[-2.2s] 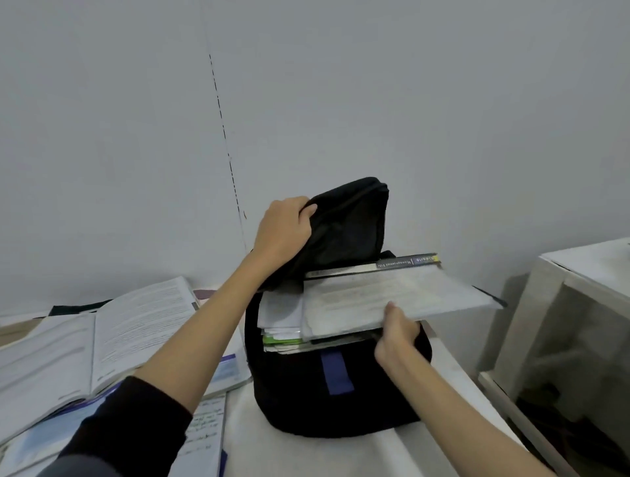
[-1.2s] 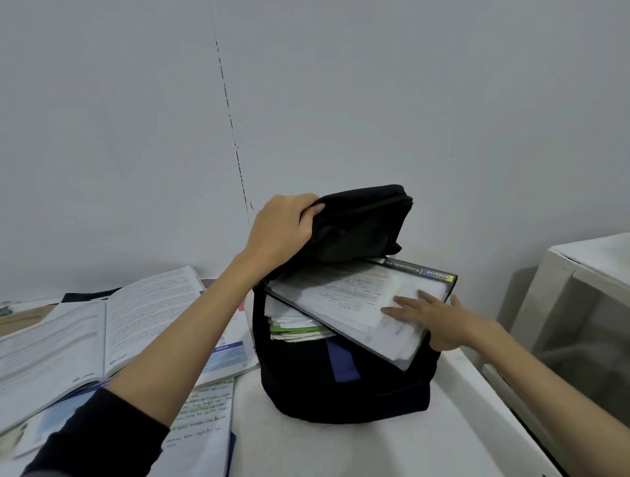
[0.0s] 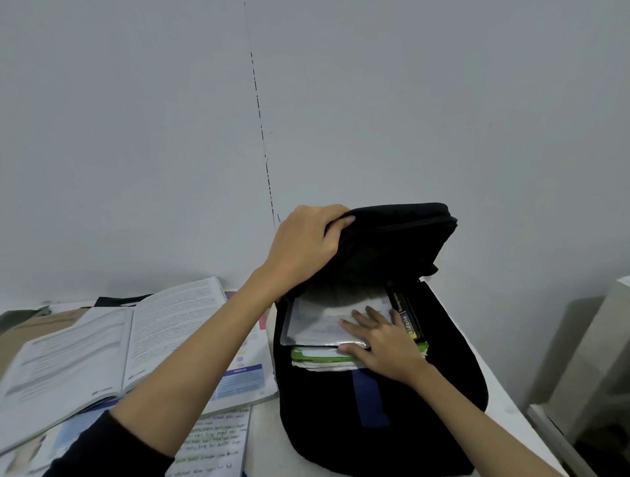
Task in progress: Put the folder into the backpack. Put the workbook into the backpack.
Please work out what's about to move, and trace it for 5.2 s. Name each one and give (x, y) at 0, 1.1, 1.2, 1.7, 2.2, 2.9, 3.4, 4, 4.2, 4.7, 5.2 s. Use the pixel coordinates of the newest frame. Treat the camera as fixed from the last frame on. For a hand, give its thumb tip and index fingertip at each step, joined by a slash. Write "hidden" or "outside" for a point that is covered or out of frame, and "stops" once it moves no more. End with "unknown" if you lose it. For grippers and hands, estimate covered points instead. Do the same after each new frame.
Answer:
black backpack: (374, 344) (366, 350) (370, 344) (308, 315) stops
OMG Modul workbook: (126, 349) (126, 349) (126, 349) (126, 349) (124, 349) (119, 332) (187, 320) (189, 318) (157, 273) (104, 289) (156, 285)
left hand: (348, 211)/(351, 220) (329, 300)/(321, 309) (312, 324)/(313, 325) (52, 381)/(51, 377) (3, 388)/outside (67, 284)/(88, 283) (136, 332)/(126, 322) (137, 322)/(148, 317) (103, 298)/(118, 291) (65, 293)/(70, 286) (105, 253)/(125, 234)
right hand: (343, 344)/(337, 315) (359, 287)/(374, 320) (336, 281)/(352, 316) (141, 353)/(153, 358) (106, 368)/(114, 369) (109, 276)/(112, 294) (228, 283)/(225, 309) (199, 311)/(216, 315) (163, 275)/(191, 271) (125, 259)/(147, 237) (154, 264)/(132, 246)

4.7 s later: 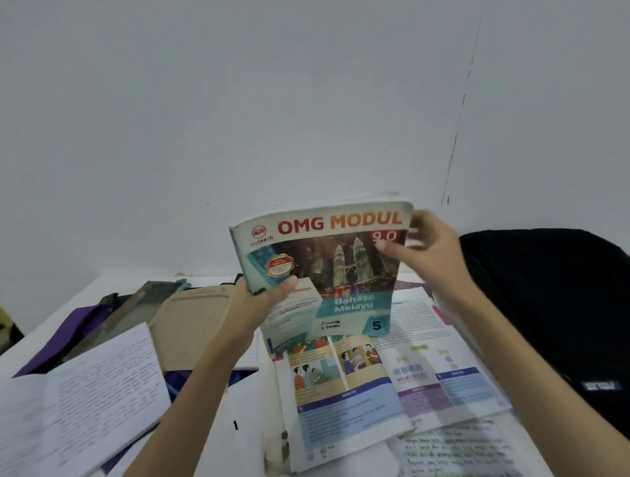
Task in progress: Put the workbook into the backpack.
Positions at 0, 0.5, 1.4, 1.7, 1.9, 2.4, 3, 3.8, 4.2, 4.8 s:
black backpack: (556, 315) (556, 315) (617, 379) (582, 387) (577, 361) outside (627, 352) (611, 360) (580, 349) (557, 335)
OMG Modul workbook: (325, 275) (484, 286) outside outside outside outside outside (566, 311) outside hidden
left hand: (303, 280)/(293, 270) (429, 242)/(453, 219) (623, 367)/(624, 381) (513, 305)/(511, 313) (507, 261)/(507, 269) outside outside outside outside/(620, 220) (345, 338)/(325, 334)
right hand: (376, 245)/(392, 219) (518, 263)/(516, 240) outside outside outside outside outside (581, 325)/(560, 300) outside (451, 329)/(455, 343)

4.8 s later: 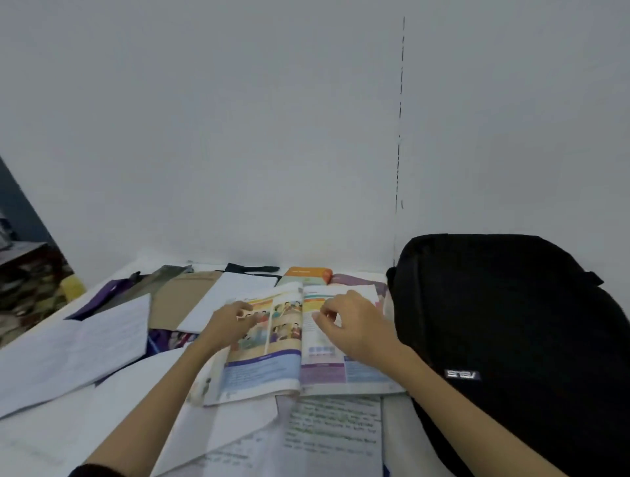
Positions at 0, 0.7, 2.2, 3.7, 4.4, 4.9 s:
black backpack: (512, 344) (512, 344) (512, 344) (512, 344) (512, 344) (488, 364)
Bahasa Melayu textbook: (300, 339) (282, 336) (300, 338) (362, 269) outside outside
left hand: (260, 313)/(253, 311) (227, 330)/(230, 317) (270, 304)/(279, 298) (325, 239)/(344, 218) (536, 438)/(534, 396) (458, 364)/(462, 366)
right hand: (313, 307)/(327, 321) (276, 318)/(290, 314) (321, 305)/(331, 315) (376, 247)/(362, 233) outside outside

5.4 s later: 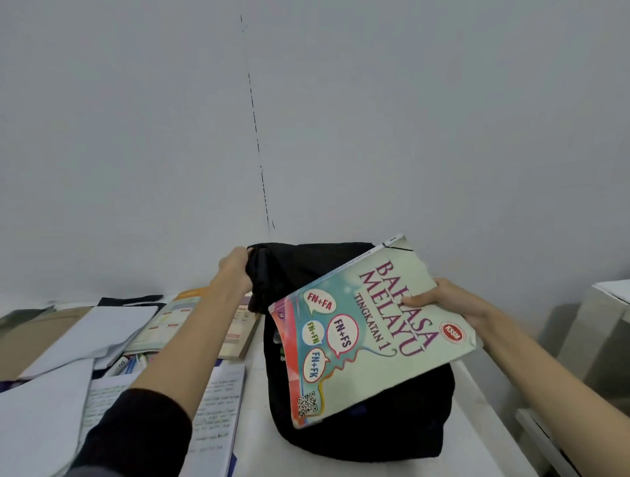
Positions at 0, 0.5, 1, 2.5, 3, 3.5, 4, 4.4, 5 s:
black backpack: (354, 349) (356, 353) (353, 334) (351, 329) (354, 334) (356, 327) stops
Bahasa Melayu textbook: (369, 329) (363, 306) (364, 306) (328, 298) (329, 301) hidden hidden hidden hidden
white Buku Latihan exercise book: (39, 418) (39, 418) (39, 418) (39, 418) (39, 418) (39, 418) (39, 418) outside (84, 323)
left hand: (247, 261)/(253, 257) (340, 251)/(351, 228) (332, 176)/(310, 204) (335, 179)/(311, 201) (323, 189)/(300, 213) (249, 310)/(245, 328) (34, 429)/(36, 399) (16, 434)/(34, 402) outside
right hand: (403, 307)/(394, 300) (398, 309)/(392, 303) (364, 308)/(370, 308) (329, 310)/(327, 295) (356, 306)/(358, 313) (256, 310)/(263, 326) (74, 410)/(101, 407) (35, 414)/(43, 408) (91, 302)/(86, 284)

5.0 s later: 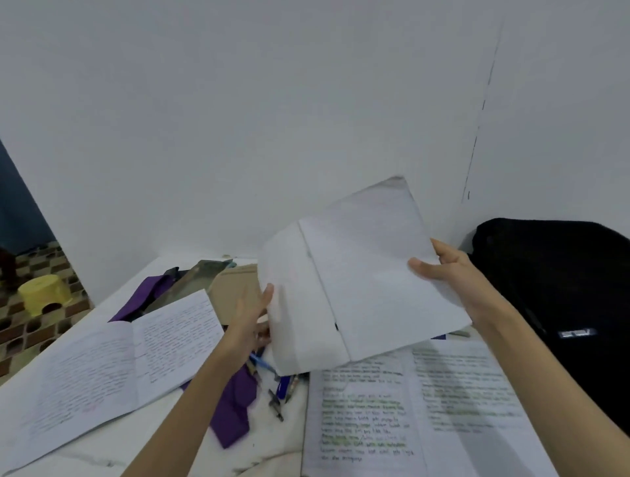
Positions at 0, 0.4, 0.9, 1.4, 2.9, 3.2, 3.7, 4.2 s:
black backpack: (561, 310) (561, 310) (561, 310) (561, 310) (601, 340) outside outside outside
white Buku Latihan exercise book: (349, 280) (387, 281) (405, 295) (513, 301) outside outside outside outside
left hand: (275, 282)/(259, 282) (339, 285)/(348, 278) (362, 302)/(361, 285) (463, 296)/(461, 300) (536, 205)/(537, 223) outside outside outside
right hand: (407, 261)/(398, 242) (415, 274)/(410, 262) (430, 277)/(428, 271) (540, 295)/(548, 285) outside outside outside (597, 279)/(580, 271)

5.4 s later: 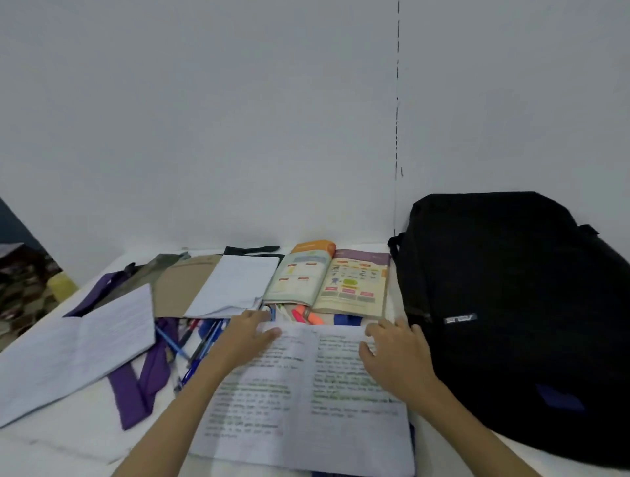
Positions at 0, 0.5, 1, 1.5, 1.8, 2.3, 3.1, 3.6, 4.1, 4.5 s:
black backpack: (517, 315) (517, 315) (517, 315) (517, 315) (517, 315) (517, 315) (504, 325) (527, 328) (555, 292) (555, 283)
brown school exercise book: (307, 393) (291, 398) (257, 365) (295, 351) (281, 325) (319, 338) outside outside (568, 270) (575, 276)
left hand: (278, 329)/(271, 316) (251, 318)/(247, 321) (256, 261)/(260, 263) (290, 321)/(294, 312) (288, 299)/(286, 284) (299, 309)/(307, 315) (502, 343)/(518, 329) (420, 231)/(429, 240) (531, 110)/(506, 152) (541, 108)/(511, 140)
right hand: (360, 332)/(364, 331) (365, 351)/(385, 335) (330, 294)/(330, 289) (326, 266)/(313, 285) (318, 284)/(325, 273) (331, 318)/(341, 316) outside outside (580, 261)/(567, 248) (539, 281)/(572, 317)

